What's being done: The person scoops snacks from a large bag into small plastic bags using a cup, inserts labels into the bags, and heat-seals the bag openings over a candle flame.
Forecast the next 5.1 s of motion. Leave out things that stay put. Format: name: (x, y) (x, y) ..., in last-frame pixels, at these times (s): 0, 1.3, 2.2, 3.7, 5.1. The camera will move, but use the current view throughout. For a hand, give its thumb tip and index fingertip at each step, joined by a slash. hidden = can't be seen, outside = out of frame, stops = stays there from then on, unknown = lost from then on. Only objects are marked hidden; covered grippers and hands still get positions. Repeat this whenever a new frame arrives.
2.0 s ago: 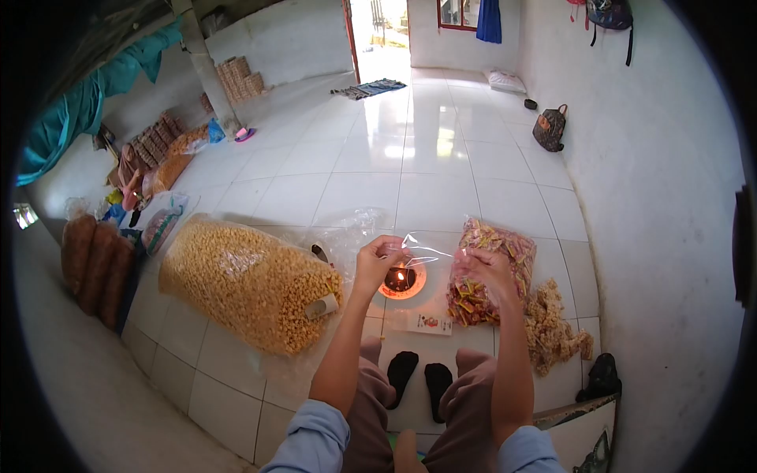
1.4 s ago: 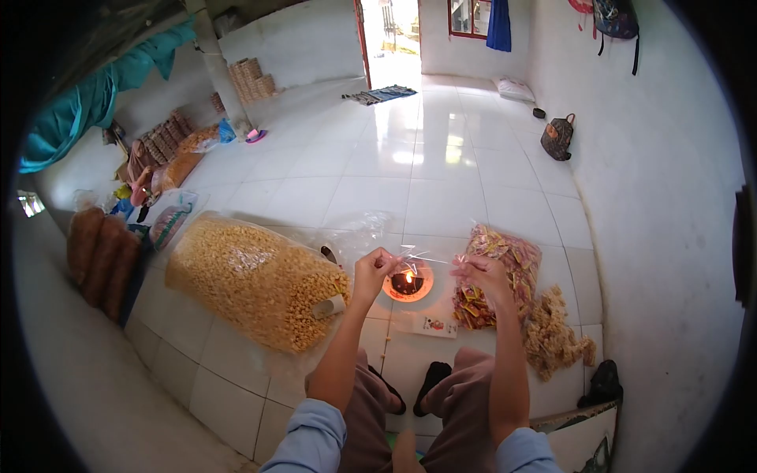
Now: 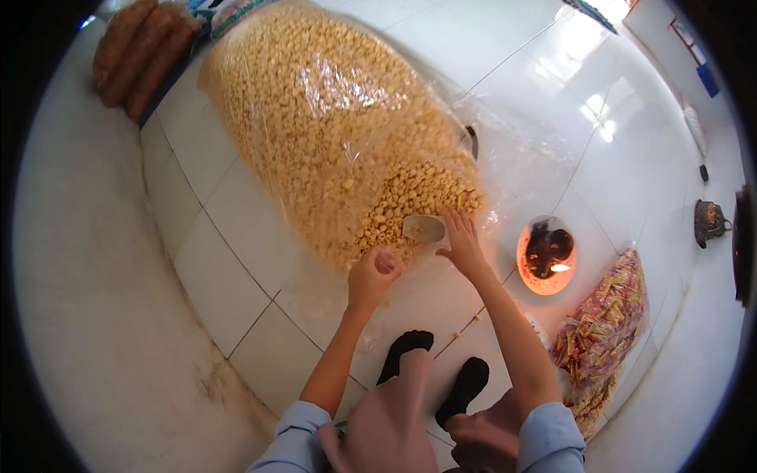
small clear plastic bag: (392, 263) (413, 226) (423, 217) (415, 211) (457, 226)
white scoop cup: (425, 228) (453, 197) (458, 190) (437, 221) (437, 221)
left hand: (402, 266)/(390, 259) (418, 232)/(402, 219) (418, 224)/(409, 201) (418, 206)/(409, 189) (455, 192)/(457, 194)
right hand: (442, 245)/(446, 211) (469, 220)/(469, 177) (476, 204)/(462, 171) (419, 201)/(423, 190) (473, 198)/(479, 196)

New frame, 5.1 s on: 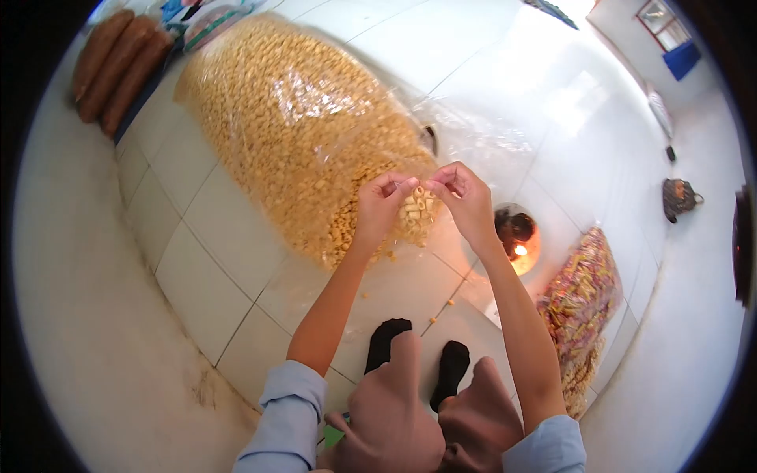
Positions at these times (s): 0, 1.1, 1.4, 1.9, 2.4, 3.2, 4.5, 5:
small clear plastic bag: (418, 208) (574, 324) (553, 321) (617, 362) (653, 435) (621, 384) (607, 379) (500, 312)
left hand: (413, 180)/(415, 182) (577, 339)/(578, 316) (556, 332)/(556, 313) (610, 359)/(642, 337) (627, 398)/(674, 371) (606, 377)/(652, 349) (596, 388)/(616, 350) (501, 332)/(505, 273)
right hand: (429, 183)/(434, 181) (573, 338)/(574, 333) (547, 327)/(554, 322) (669, 385)/(678, 380) unknown

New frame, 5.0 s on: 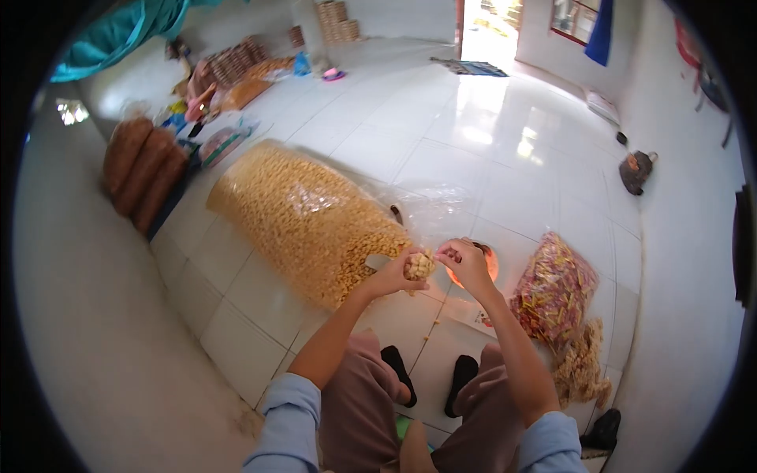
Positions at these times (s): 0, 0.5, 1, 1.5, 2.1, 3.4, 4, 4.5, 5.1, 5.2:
small clear plastic bag: (419, 266) (366, 290) (359, 283) (355, 283) (358, 274) (367, 268) (365, 253) (365, 265) (367, 282) (369, 285)
white scoop cup: (380, 263) (384, 263) (396, 268) (379, 270) (376, 239) (354, 236) stops
left hand: (426, 280)/(423, 253) (380, 294)/(365, 288) (371, 283)/(355, 280) (365, 281)/(350, 280) (369, 274)/(352, 271) (369, 274)/(363, 269) (370, 261)/(361, 251) (361, 255)/(360, 255) (362, 264)/(361, 268) (362, 266)/(361, 268)
right hand: (436, 258)/(442, 256) (385, 267)/(389, 254) (405, 270)/(397, 251) (388, 272)/(380, 254) (391, 244)/(379, 224) (372, 252)/(375, 251) (371, 250)/(370, 246) (368, 259)/(368, 256) (369, 267)/(369, 269) (372, 268)/(371, 269)

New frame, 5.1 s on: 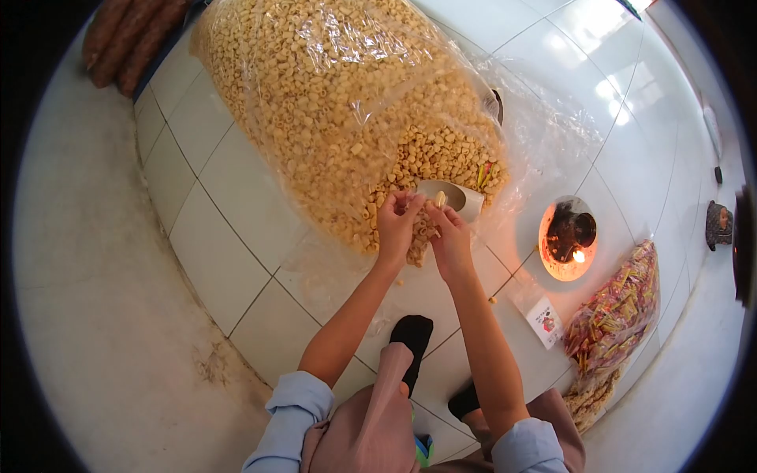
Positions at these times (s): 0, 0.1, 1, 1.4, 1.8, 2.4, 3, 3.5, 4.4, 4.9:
small clear plastic bag: (422, 232) (422, 236) (422, 239) (419, 232) (426, 241) (505, 274) hidden (629, 448) (612, 429) (624, 447)
left hand: (422, 195)/(416, 196) (421, 197)/(417, 197) (419, 206)/(416, 203) (414, 196)/(414, 194) (421, 206)/(418, 204) (504, 214)/(495, 205) unknown
right hand: (435, 205)/(433, 207) (437, 205)/(434, 205) (439, 205)/(433, 210) (426, 206)/(427, 205) (440, 201)/(435, 210) (559, 239)/(555, 232) unknown

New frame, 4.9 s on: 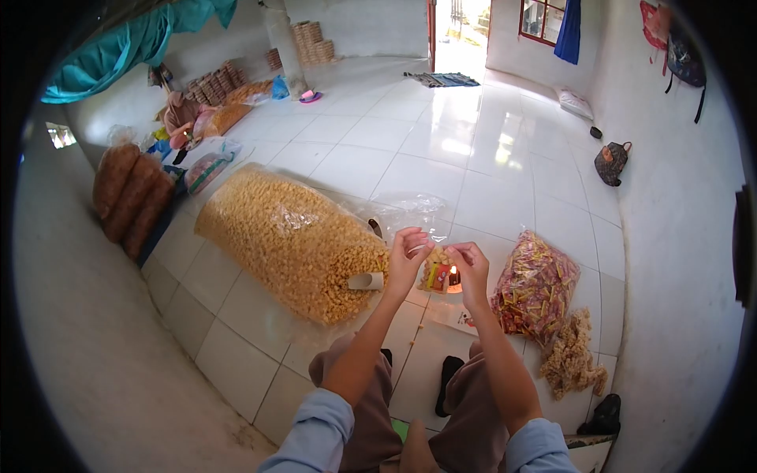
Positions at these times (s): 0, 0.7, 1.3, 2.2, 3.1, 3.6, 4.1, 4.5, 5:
small clear plastic bag: (438, 268) (437, 265) (438, 265) (431, 269) (458, 297) (450, 309) (449, 306) (450, 301) (449, 297)
red and yellow sachet: (438, 278) (436, 275) (436, 275) (429, 278) (458, 304) (451, 314) (450, 310) (450, 305) (449, 301)
left hand: (430, 241)/(423, 234) (428, 244)/(417, 237) (423, 240)/(420, 237) (418, 247)/(417, 242) (451, 276)/(450, 276) (446, 296)/(445, 298) (445, 293)/(444, 294) (444, 289)/(444, 292) (440, 285)/(443, 286)
right hand: (450, 248)/(452, 250) (456, 247)/(465, 244) (459, 247)/(462, 245) (448, 254)/(449, 250) (473, 276)/(469, 277) (459, 296)/(458, 296) (456, 293)/(455, 294) (455, 287)/(454, 290) (455, 282)/(453, 284)

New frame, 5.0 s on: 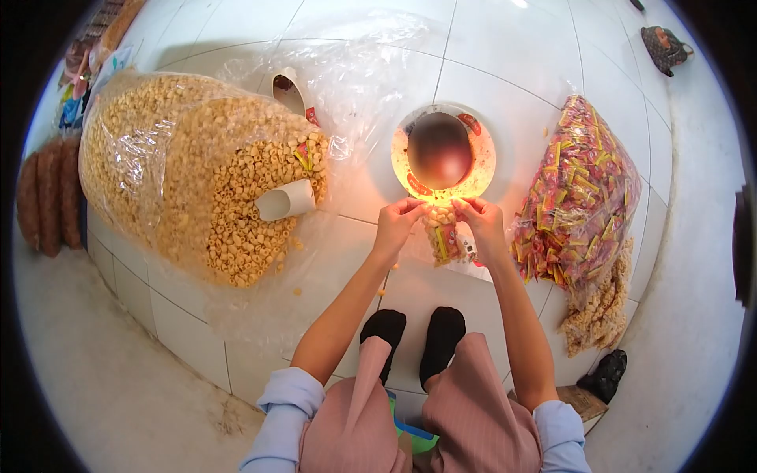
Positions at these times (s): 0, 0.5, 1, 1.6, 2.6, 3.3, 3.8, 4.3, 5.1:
small clear plastic bag: (442, 233) (452, 219) (455, 212) (461, 206) (445, 225) (450, 254) (456, 240) (454, 230) (460, 225)
red and yellow sachet: (444, 242) (457, 226) (461, 221) (465, 215) hidden (449, 266) (458, 250) (454, 239) (462, 230)
left hand: (426, 205)/(430, 205) (426, 198)/(429, 194) (428, 192)/(430, 191) (435, 185)/(434, 184) (435, 224)/(433, 218) (438, 237)/(440, 229) (446, 210)/(445, 203) (440, 190)/(440, 186) (437, 195)/(427, 192)
right hand: (457, 201)/(452, 202) (457, 183)/(455, 184) (459, 180)/(458, 180) (473, 175)/(470, 175) (477, 217)/(482, 206) (504, 222)/(508, 209) (476, 210)/(475, 207) (473, 201)/(474, 199) (477, 188)/(474, 187)

